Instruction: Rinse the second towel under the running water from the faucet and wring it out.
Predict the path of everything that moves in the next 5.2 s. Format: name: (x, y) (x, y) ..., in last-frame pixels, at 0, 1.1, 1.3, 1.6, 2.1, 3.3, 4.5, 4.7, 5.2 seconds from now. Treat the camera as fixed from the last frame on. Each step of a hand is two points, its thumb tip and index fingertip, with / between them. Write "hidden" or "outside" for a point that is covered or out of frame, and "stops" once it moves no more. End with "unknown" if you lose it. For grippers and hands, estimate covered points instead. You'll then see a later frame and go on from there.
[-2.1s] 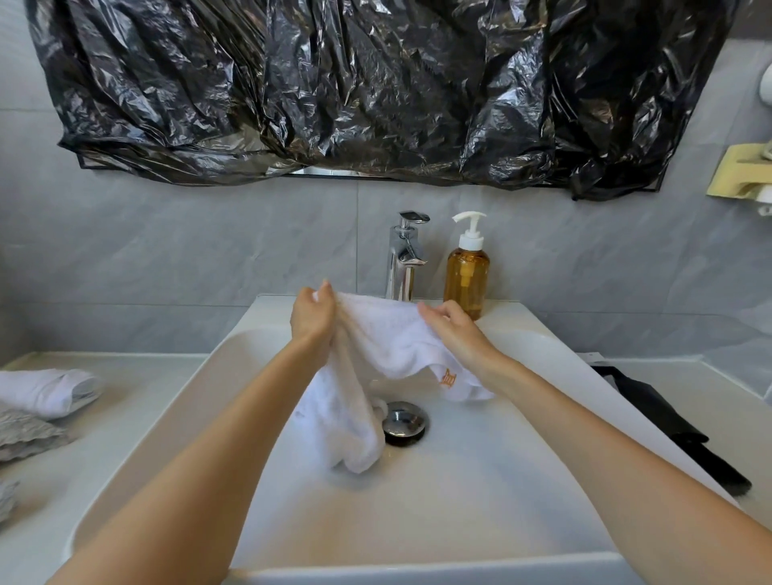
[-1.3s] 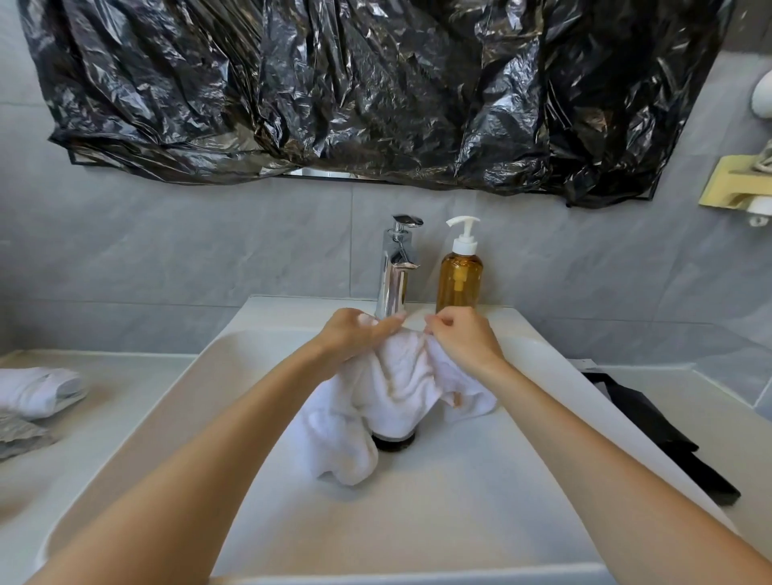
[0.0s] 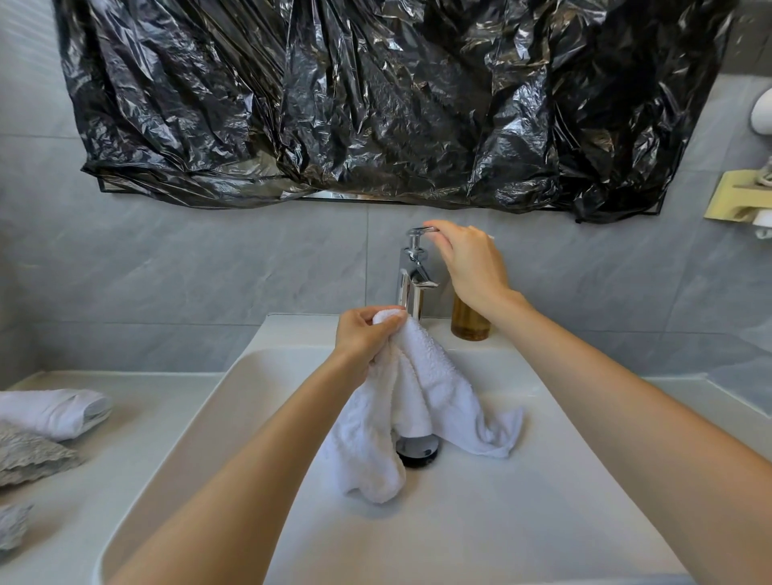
white towel: (404, 392) (417, 390) (422, 396) (407, 402) (411, 370) (430, 380) (428, 423) (428, 413) (432, 398)
left hand: (403, 312)/(403, 310) (417, 316)/(403, 345) (404, 332)/(396, 366) (408, 338)/(415, 341) (385, 344)/(362, 351) (397, 342)/(389, 354) (410, 351)/(429, 360) (417, 321)/(427, 348) (410, 322)/(425, 330)
right hand: (434, 230)/(427, 224) (447, 308)/(453, 323) (456, 304)/(446, 312) (423, 313)/(417, 337) (442, 299)/(464, 309) (467, 314)/(456, 324) (446, 319)/(426, 342) (455, 330)/(441, 354) (419, 307)/(426, 335)

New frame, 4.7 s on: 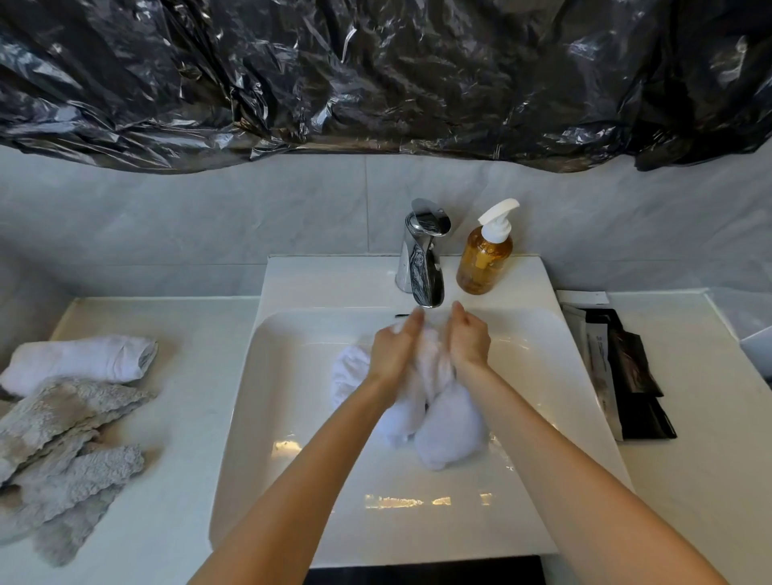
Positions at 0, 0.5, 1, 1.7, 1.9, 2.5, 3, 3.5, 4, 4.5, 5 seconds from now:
white towel: (422, 392) (424, 404) (425, 393) (432, 391) (421, 391) (426, 407) (425, 388) (433, 418) (430, 394) (425, 384) (434, 419)
left hand: (418, 309)/(427, 333) (412, 306)/(426, 322) (423, 319)/(418, 334) (397, 332)/(408, 341) (391, 325)/(406, 326) (421, 306)/(423, 341) (394, 315)/(380, 339) (419, 318)/(426, 334) (430, 331)/(397, 355) (385, 304)/(379, 329) (413, 313)/(417, 329)
right hand: (457, 300)/(441, 318) (420, 309)/(424, 344) (440, 302)/(434, 322) (433, 328)/(431, 352) (429, 332)/(438, 352) (434, 308)/(422, 329) (463, 322)/(454, 313) (436, 313)/(434, 346) (445, 286)/(437, 312) (445, 328)/(431, 324) (436, 318)/(427, 352)

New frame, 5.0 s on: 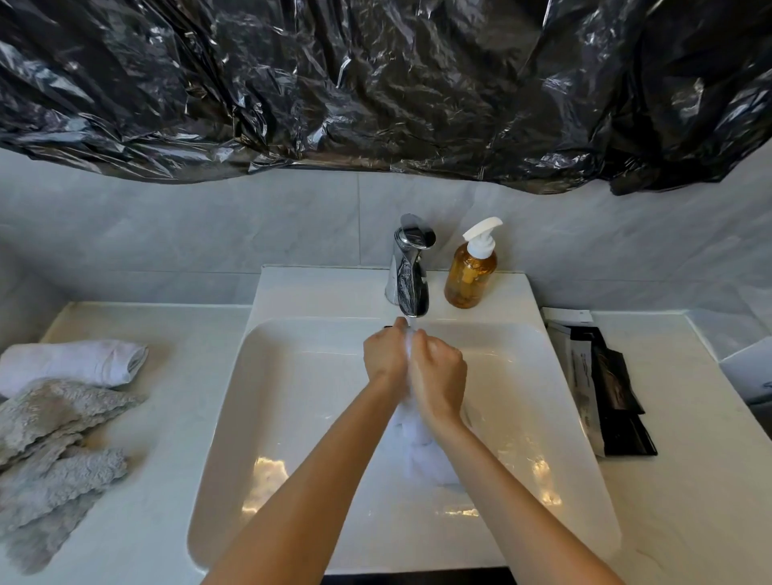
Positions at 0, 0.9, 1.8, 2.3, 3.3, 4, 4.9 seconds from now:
white towel: (417, 428) (422, 397) (415, 400) (410, 392) (415, 435) (412, 407) (406, 421)
left hand: (400, 324)/(404, 340) (377, 335)/(374, 339) (401, 304)/(388, 333) (353, 308)/(341, 333) (402, 326)/(412, 340) (395, 315)/(400, 344) (398, 327)/(408, 343)
right hand: (421, 329)/(412, 362) (441, 338)/(433, 325) (414, 310)/(405, 340) (440, 375)/(434, 362) (407, 318)/(400, 344) (425, 326)/(415, 344) (414, 320)/(399, 346)

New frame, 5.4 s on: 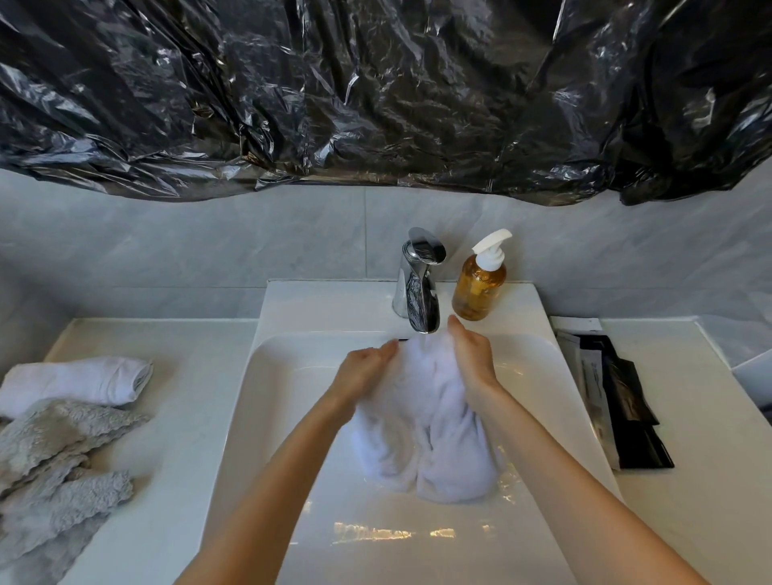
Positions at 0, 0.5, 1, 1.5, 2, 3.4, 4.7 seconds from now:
white towel: (425, 416) (420, 421) (418, 436) (422, 417) (421, 389) (417, 410) (413, 414)
left hand: (395, 341)/(395, 361) (398, 317)/(396, 346) (408, 349)/(416, 359) (404, 354)/(394, 369) (357, 337)/(358, 356) (397, 347)/(402, 375) (420, 340)/(401, 346)
right hand: (448, 318)/(451, 344) (429, 351)/(442, 374) (428, 335)/(420, 354) (419, 352)/(424, 368) (461, 361)/(459, 348) (434, 337)/(430, 344) (442, 326)/(431, 348)

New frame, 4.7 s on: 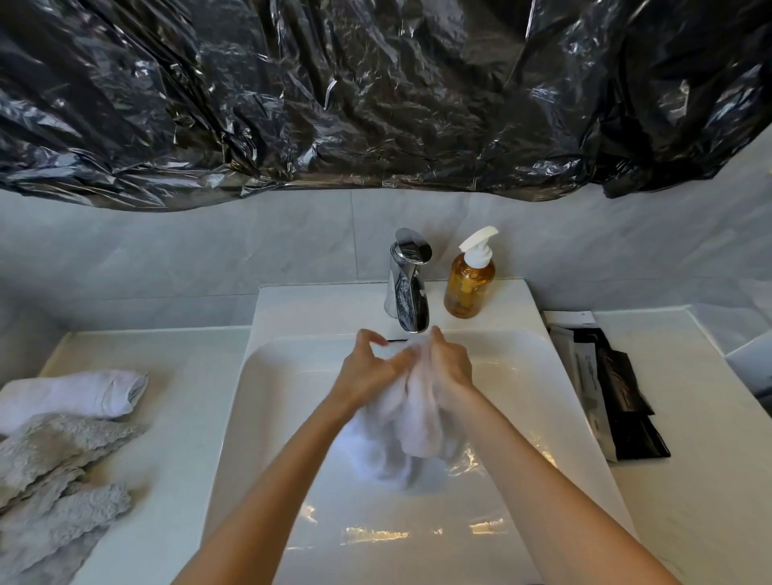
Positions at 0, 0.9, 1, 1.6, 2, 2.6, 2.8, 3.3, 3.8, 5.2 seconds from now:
white towel: (408, 414) (395, 408) (394, 415) (396, 415) (392, 404) (396, 405) (394, 406) (397, 435) (413, 405) (417, 413)
left hand: (412, 339)/(393, 347) (372, 335)/(362, 339) (378, 331)/(386, 342) (390, 324)/(385, 357) (412, 339)/(406, 357) (387, 349)/(382, 350) (378, 340)/(391, 345) (390, 337)/(403, 372) (403, 392)/(398, 393) (332, 314)/(331, 305)
right hand: (434, 325)/(424, 347) (411, 344)/(415, 344) (405, 341)/(407, 351) (423, 331)/(411, 348) (437, 339)/(431, 330) (442, 358)/(458, 376) (429, 350)/(428, 337) (420, 329)/(410, 347) (454, 319)/(451, 331) (470, 323)/(473, 309)

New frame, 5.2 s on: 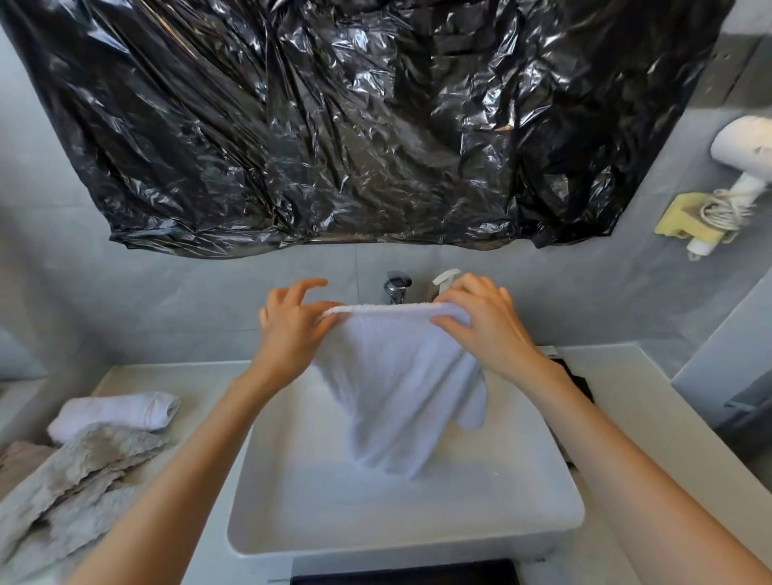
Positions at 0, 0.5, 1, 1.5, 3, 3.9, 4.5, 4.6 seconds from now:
white towel: (401, 380) (405, 427) (400, 422) (399, 426) (399, 421) (400, 434) (410, 408) (407, 402)
left hand: (344, 311)/(343, 310) (371, 372)/(363, 385) (394, 352)/(403, 367) (395, 351)/(396, 363) (377, 343)/(377, 363) (397, 352)/(407, 370) (389, 404)/(366, 403) (370, 383)/(353, 390)
right hand: (433, 315)/(434, 307) (432, 380)/(442, 395) (410, 347)/(411, 371) (403, 351)/(394, 376) (402, 348)/(399, 368) (412, 343)/(403, 366) (426, 326)/(422, 343) (425, 322)/(422, 340)

